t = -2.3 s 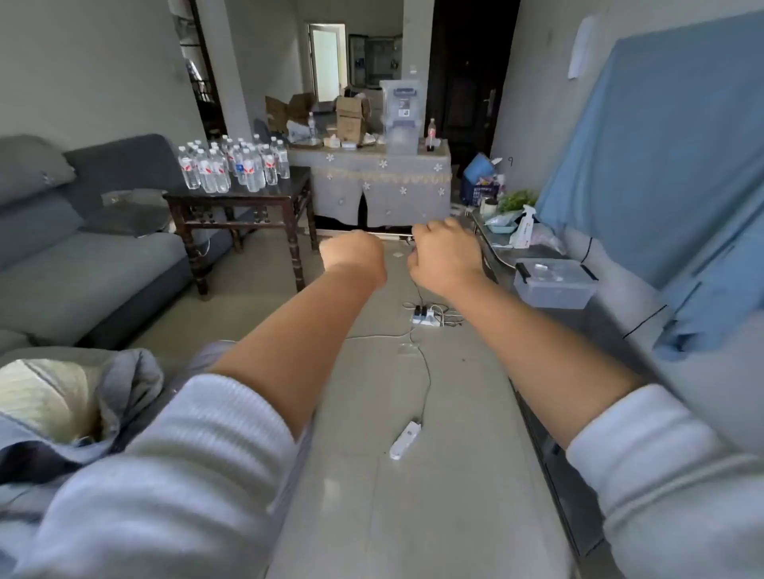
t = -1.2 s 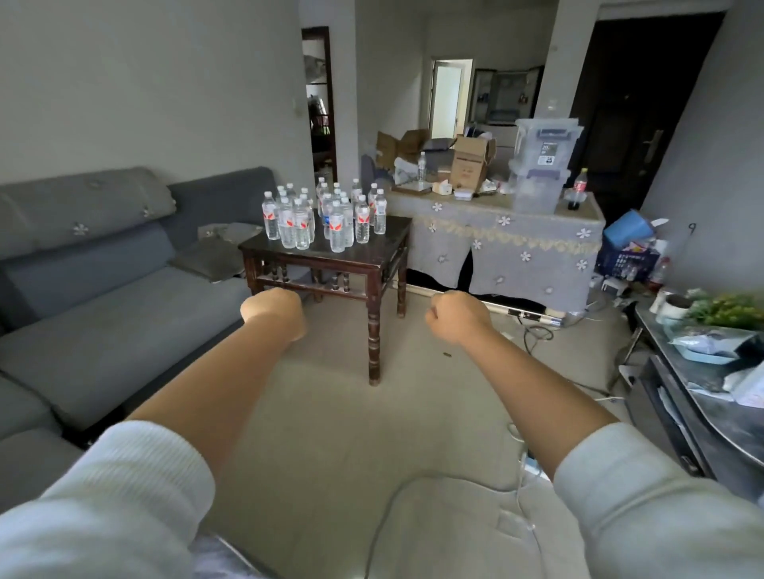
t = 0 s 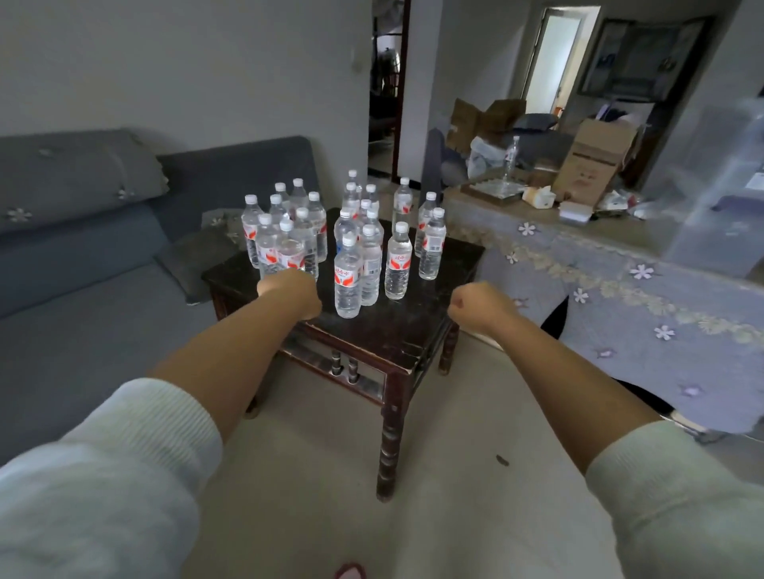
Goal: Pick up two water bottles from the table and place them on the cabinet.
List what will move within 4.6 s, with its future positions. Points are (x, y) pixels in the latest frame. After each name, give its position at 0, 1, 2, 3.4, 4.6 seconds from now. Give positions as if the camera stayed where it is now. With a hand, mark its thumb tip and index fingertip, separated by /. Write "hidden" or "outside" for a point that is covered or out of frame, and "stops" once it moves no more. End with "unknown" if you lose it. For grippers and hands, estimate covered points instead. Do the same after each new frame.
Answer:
clear water bottle with red label: (347, 279) (351, 278) (406, 310) outside hidden
clear water bottle with red label: (398, 264) (398, 261) (459, 341) hidden hidden
left hand: (309, 297)/(300, 292) (363, 244)/(355, 243) (438, 276)/(438, 273) unknown
right hand: (453, 304)/(458, 314) (390, 230)/(397, 228) (467, 297)/(482, 304) unknown

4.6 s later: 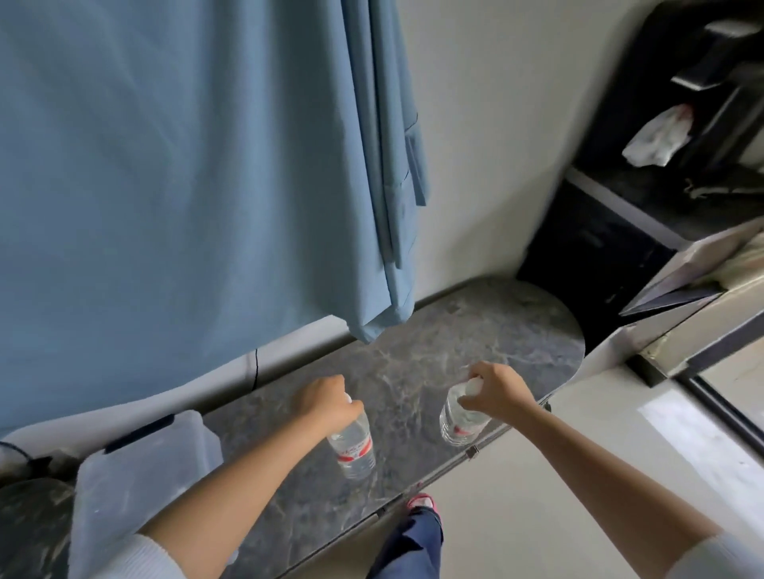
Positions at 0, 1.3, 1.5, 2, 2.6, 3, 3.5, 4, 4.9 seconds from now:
clear water bottle with red label: (352, 444) (500, 256) (495, 255) (485, 246) (486, 250) (485, 250) (485, 250) (489, 246) hidden
clear water bottle with red label: (463, 415) (523, 241) (511, 242) (497, 245) (496, 248) (495, 247) (494, 248) (501, 242) hidden
left hand: (353, 397)/(337, 393) (486, 255)/(480, 257) (484, 253)/(473, 258) (479, 242)/(468, 246) (486, 251)/(472, 247) (482, 254)/(471, 248) (482, 255)/(471, 249) (475, 252)/(462, 251) outside
right hand: (461, 400)/(466, 385) (524, 243)/(526, 238) (512, 243)/(514, 238) (499, 247)/(498, 242) (498, 250)/(493, 245) (497, 248)/(493, 244) (497, 249)/(492, 245) (506, 239)/(498, 231) (361, 514)/(350, 517)

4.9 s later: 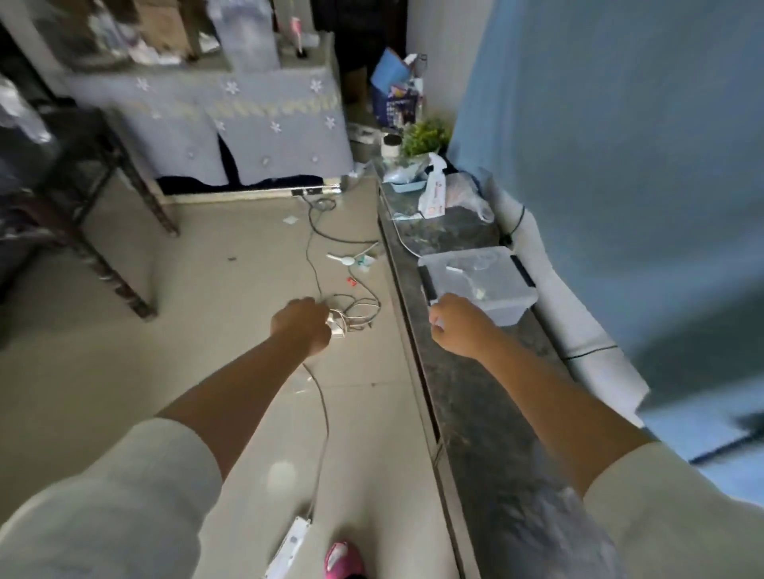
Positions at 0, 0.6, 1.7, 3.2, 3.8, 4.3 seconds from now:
clear water bottle with red label: hidden outside outside outside outside (50, 155)
clear water bottle with red label: hidden outside outside outside outside (51, 161)
left hand: (322, 318)/(323, 310) (58, 239)/(67, 234) outside outside outside (6, 115)/(14, 112)
right hand: (433, 322)/(432, 324) (190, 203)/(187, 199) outside outside outside (1, 113)/(15, 113)

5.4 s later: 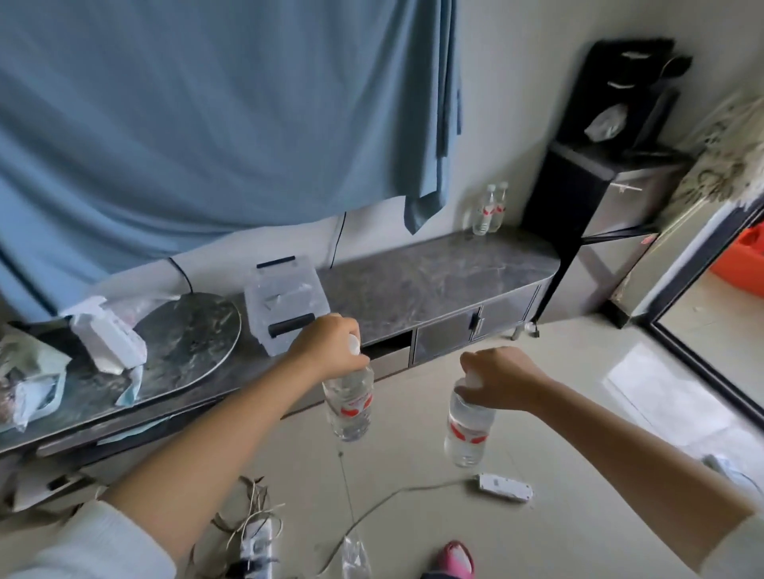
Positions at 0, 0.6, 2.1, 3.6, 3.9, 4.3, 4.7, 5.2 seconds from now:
clear water bottle with red label: (349, 400) (466, 240) (528, 175) (503, 193) (503, 191) (511, 179) hidden hidden
clear water bottle with red label: (469, 424) (537, 251) (559, 173) (510, 194) (510, 193) (523, 177) hidden hidden
left hand: (368, 354)/(358, 348) (465, 229)/(458, 223) (520, 186)/(515, 186) (501, 200)/(498, 200) (498, 200)/(490, 197) (484, 172)/(481, 180) (467, 186)/(463, 195) (501, 282)/(482, 296)
right hand: (452, 381)/(463, 362) (527, 234)/(532, 229) (556, 183)/(558, 175) (510, 196)/(507, 197) (511, 196)/(507, 195) (501, 169)/(494, 171) (471, 165)/(459, 170) (456, 231)/(437, 237)

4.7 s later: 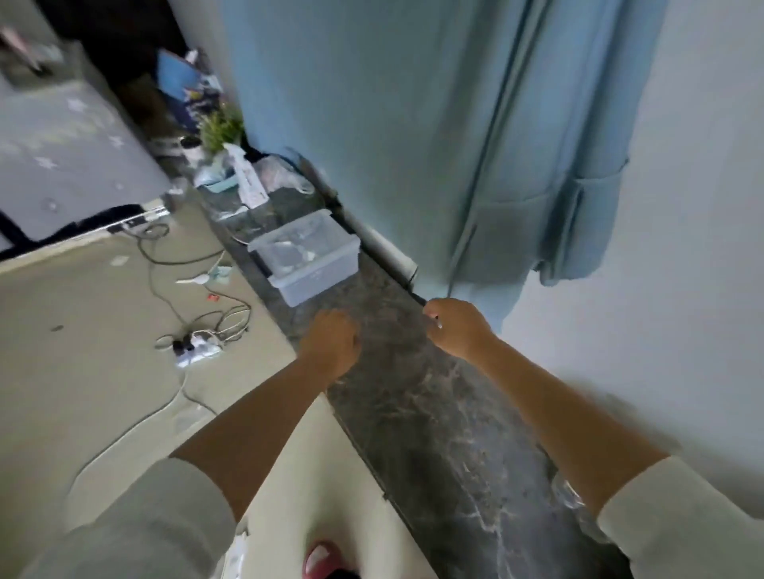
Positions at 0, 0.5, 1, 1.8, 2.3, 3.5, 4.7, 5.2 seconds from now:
left hand: (354, 330)/(352, 334) outside outside outside outside outside outside outside
right hand: (430, 322)/(423, 310) (57, 293)/(53, 277) outside outside outside outside outside outside

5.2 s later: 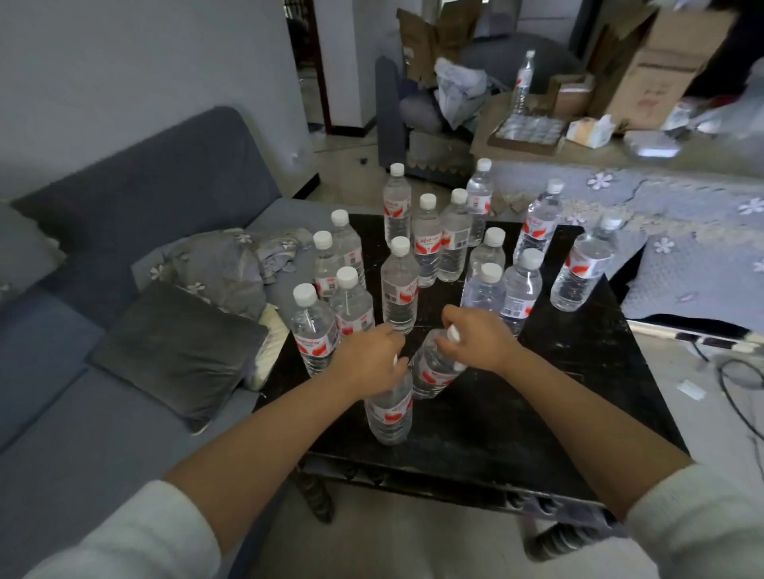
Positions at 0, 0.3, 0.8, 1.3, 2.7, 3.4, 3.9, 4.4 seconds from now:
clear water bottle with red label: (389, 406) (401, 408) (688, 515) outside hidden hidden hidden hidden
clear water bottle with red label: (434, 368) (503, 409) outside hidden hidden hidden hidden hidden
left hand: (412, 348)/(400, 341) (436, 369)/(430, 360) outside unknown
right hand: (432, 333)/(443, 330) (499, 363)/(514, 358) outside unknown

